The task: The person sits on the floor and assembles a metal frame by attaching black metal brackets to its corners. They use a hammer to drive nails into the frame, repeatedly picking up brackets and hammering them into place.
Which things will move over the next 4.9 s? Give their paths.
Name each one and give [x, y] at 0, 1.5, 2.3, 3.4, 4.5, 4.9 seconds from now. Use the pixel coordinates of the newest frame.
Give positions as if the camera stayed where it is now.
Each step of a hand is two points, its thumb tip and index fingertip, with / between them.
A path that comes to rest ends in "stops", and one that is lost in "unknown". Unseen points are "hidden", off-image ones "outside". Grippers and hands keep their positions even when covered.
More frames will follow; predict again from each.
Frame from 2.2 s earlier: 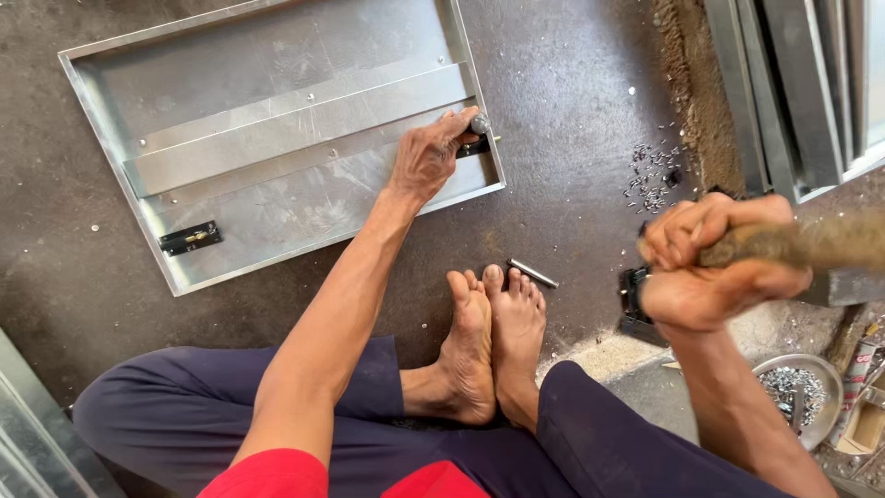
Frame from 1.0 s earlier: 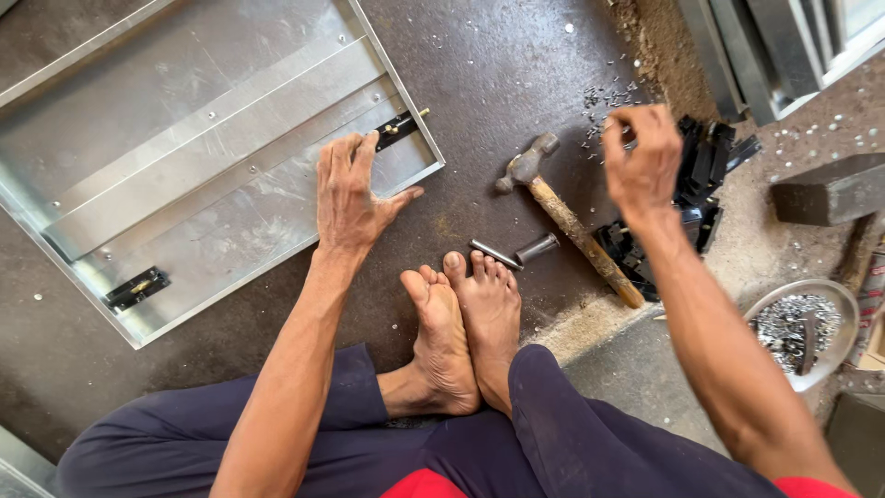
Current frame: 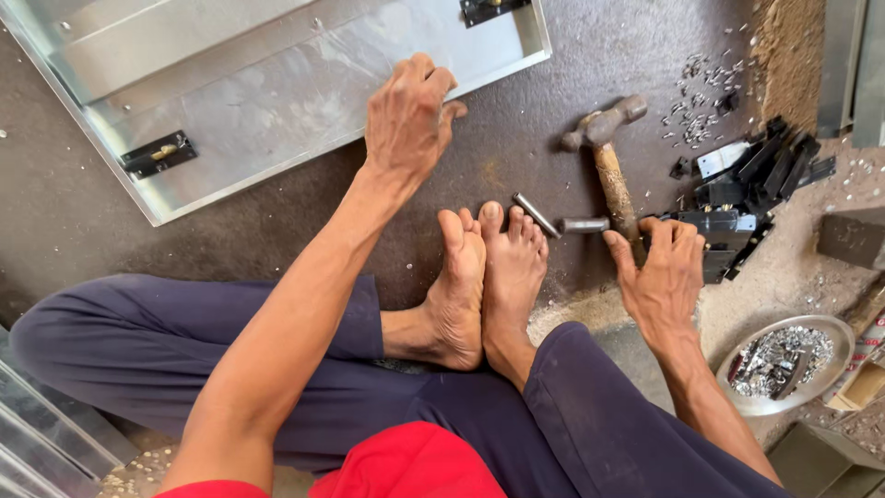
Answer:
wooden-handled ball-peen hammer: [614, 187] [566, 106] [609, 90] [642, 72] [568, 56] [568, 56]
rectangular sheet-metal frame panel: [263, 35] [249, 33] [271, 13] [263, 14] outside outside
left hand: [465, 109]/[449, 89] [460, 105]/[448, 91] [466, 19]/outside outside [237, 125]/[264, 136] outside
right hand: [611, 238]/[648, 229] [568, 186]/[564, 208] [590, 189]/[580, 211] [622, 180]/[599, 206] [442, 66]/[421, 35] outside

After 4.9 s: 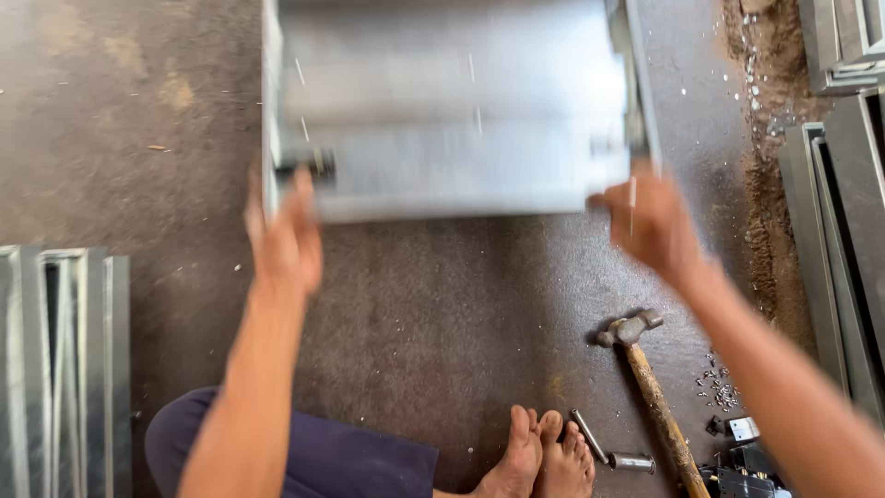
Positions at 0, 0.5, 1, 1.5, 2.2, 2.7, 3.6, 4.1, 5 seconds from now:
rectangular sheet-metal frame panel: [454, 83] [451, 4] [460, 13] [460, 13] [460, 13] hidden hidden hidden hidden
rectangular sheet-metal frame panel: hidden hidden hidden outside [515, 306] [428, 298] [427, 316] stops
black latch bracket with brass bolt: hidden hidden hidden hidden hidden hidden [615, 334] [616, 302] [651, 297]
left hand: [305, 189]/[282, 161] [323, 40]/[319, 24] [346, 67]/[345, 42] [757, 334]/[758, 319] [459, 392]/[457, 367] [515, 408]/[490, 390] [520, 292]/[535, 266] [532, 272]/[545, 265] [544, 280]/[549, 266]
right hand: [600, 189]/[590, 196] [583, 32]/[578, 30] unknown

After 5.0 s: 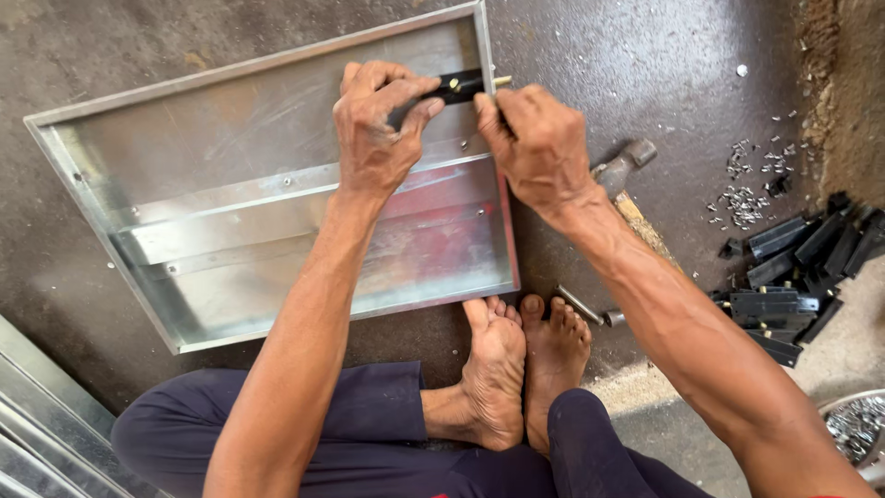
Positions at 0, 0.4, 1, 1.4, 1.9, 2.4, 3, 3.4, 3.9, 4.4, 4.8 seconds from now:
wooden-handled ball-peen hammer: [642, 228] [642, 228] [603, 167] [557, 100] [636, 124] [645, 178] outside [744, 69] [674, 196] [671, 214] [665, 211]
thick steel rivet punch: [614, 317] [614, 317] [614, 317] [614, 317] [614, 317] [614, 317] [614, 317] [614, 317] [614, 317] [551, 140] [485, 24]
slim steel punch: [578, 304] [578, 304] [578, 304] [578, 304] [578, 304] [550, 134] [479, 32] [487, 39] [587, 138] [629, 212] [629, 212]
left hand: [439, 103]/[433, 81] [455, 92]/[438, 89] [451, 96]/[433, 88] [453, 93]/[438, 95] [474, 154]/[474, 141] [502, 196]/[523, 157] [481, 46]/[486, 16] [476, 52]/[488, 24] [552, 157]/[566, 145] [544, 191]/[557, 165] [476, 46]/[479, 4]
right hand: [477, 106]/[494, 107] [538, 177]/[558, 154] [599, 258]/[599, 257] [565, 202]/[574, 225] [636, 217]/[634, 247] [650, 256]/[653, 288] [769, 253]/[710, 255] [674, 234]/[675, 249] [702, 280]/[698, 309] [685, 293]/[685, 321] [672, 293]/[669, 308]

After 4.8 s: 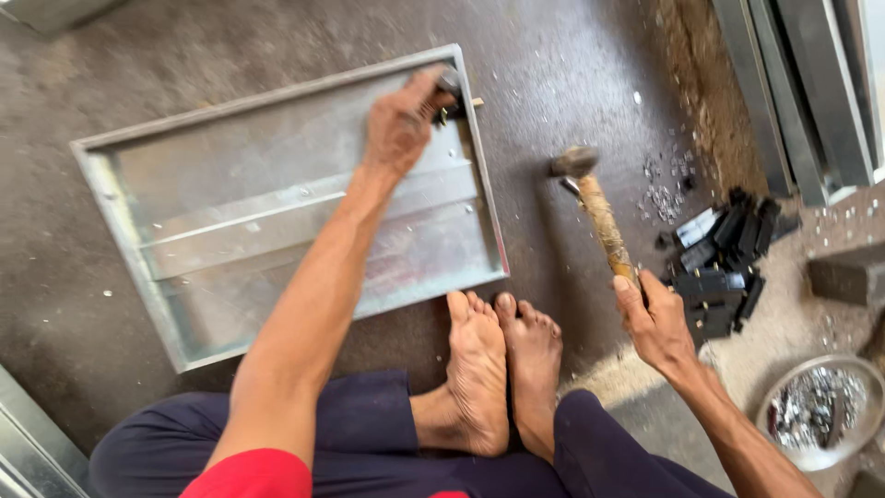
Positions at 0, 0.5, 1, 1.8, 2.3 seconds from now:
wooden-handled ball-peen hammer: [603, 224] [525, 150] [547, 126] [581, 290] [617, 325]
black latch bracket with brass bolt: [447, 109] [447, 109] [447, 109] [425, 123] [454, 142]
left hand: [444, 99]/[445, 70] [447, 91]/[450, 71] [445, 92]/[442, 62] [444, 126]/[432, 117] [435, 160]/[418, 150]
right hand: [619, 278]/[619, 295] [546, 206]/[553, 234] [574, 196]/[578, 217] [620, 318]/[635, 309] [667, 206]/[675, 196]

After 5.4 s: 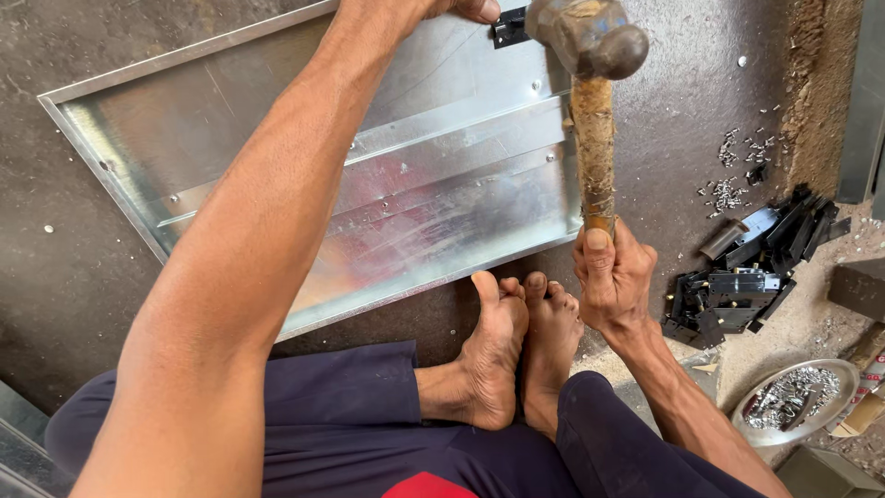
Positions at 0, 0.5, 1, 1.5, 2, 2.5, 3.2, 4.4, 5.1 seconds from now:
wooden-handled ball-peen hammer: [593, 138] [604, 125] [671, 123] [664, 129] [714, 132] [667, 168] [670, 188] [607, 106] [786, 58]
rectangular sheet-metal frame panel: hidden hidden [352, 169] [354, 167] [346, 167] [344, 167] [344, 167] [366, 155] [367, 156]
black latch bracket with brass bolt: hidden hidden [536, 26] [527, 34] [514, 30] [531, 30] [531, 30] [528, 16] [533, 5]
right hand: [592, 233]/[584, 252] [605, 229]/[592, 251] [635, 243]/[605, 248] [628, 243]/[602, 243] [653, 230]/[619, 248] [645, 267]/[616, 281] [663, 277]/[631, 297] [631, 209]/[609, 243] [672, 206]/[643, 214]

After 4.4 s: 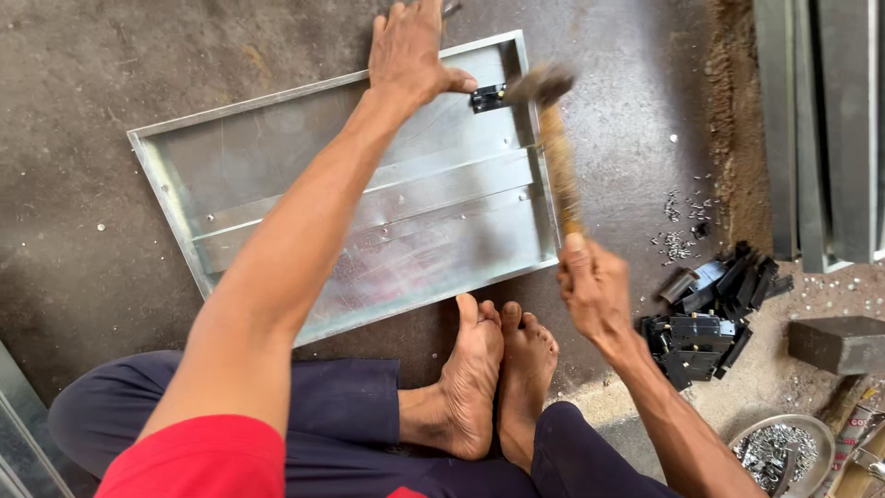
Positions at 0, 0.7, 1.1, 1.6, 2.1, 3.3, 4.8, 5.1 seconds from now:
wooden-handled ball-peen hammer: [559, 163] [686, 130] [632, 189] [620, 196] [620, 213] stops
rectangular sheet-metal frame panel: [362, 198] [364, 196] [359, 212] [359, 212] [391, 90] [330, 154] [303, 166] [303, 166]
slim steel punch: [449, 10] outside [578, 128] [611, 194] stops
black latch bracket with brass bolt: [494, 97] [494, 87] [216, 255] stops
black latch bracket with brass bolt: hidden hidden hidden hidden hidden [748, 323] [450, 183] [458, 184]
left hand: [473, 85]/[441, 9] [473, 84]/[440, 1] [565, 139]/[532, 97] [474, 184]/[457, 169] [317, 46]/outside [479, 267]/[461, 242] [442, 187]/[449, 176] [449, 191]/[448, 175]
right hand: [580, 241]/[567, 274] [612, 238]/[594, 250] [644, 250]/[646, 281] [635, 234]/[650, 218] [512, 221]/[520, 184] [744, 325]/[755, 307] [514, 190]/[509, 183] [505, 179]/[509, 171]

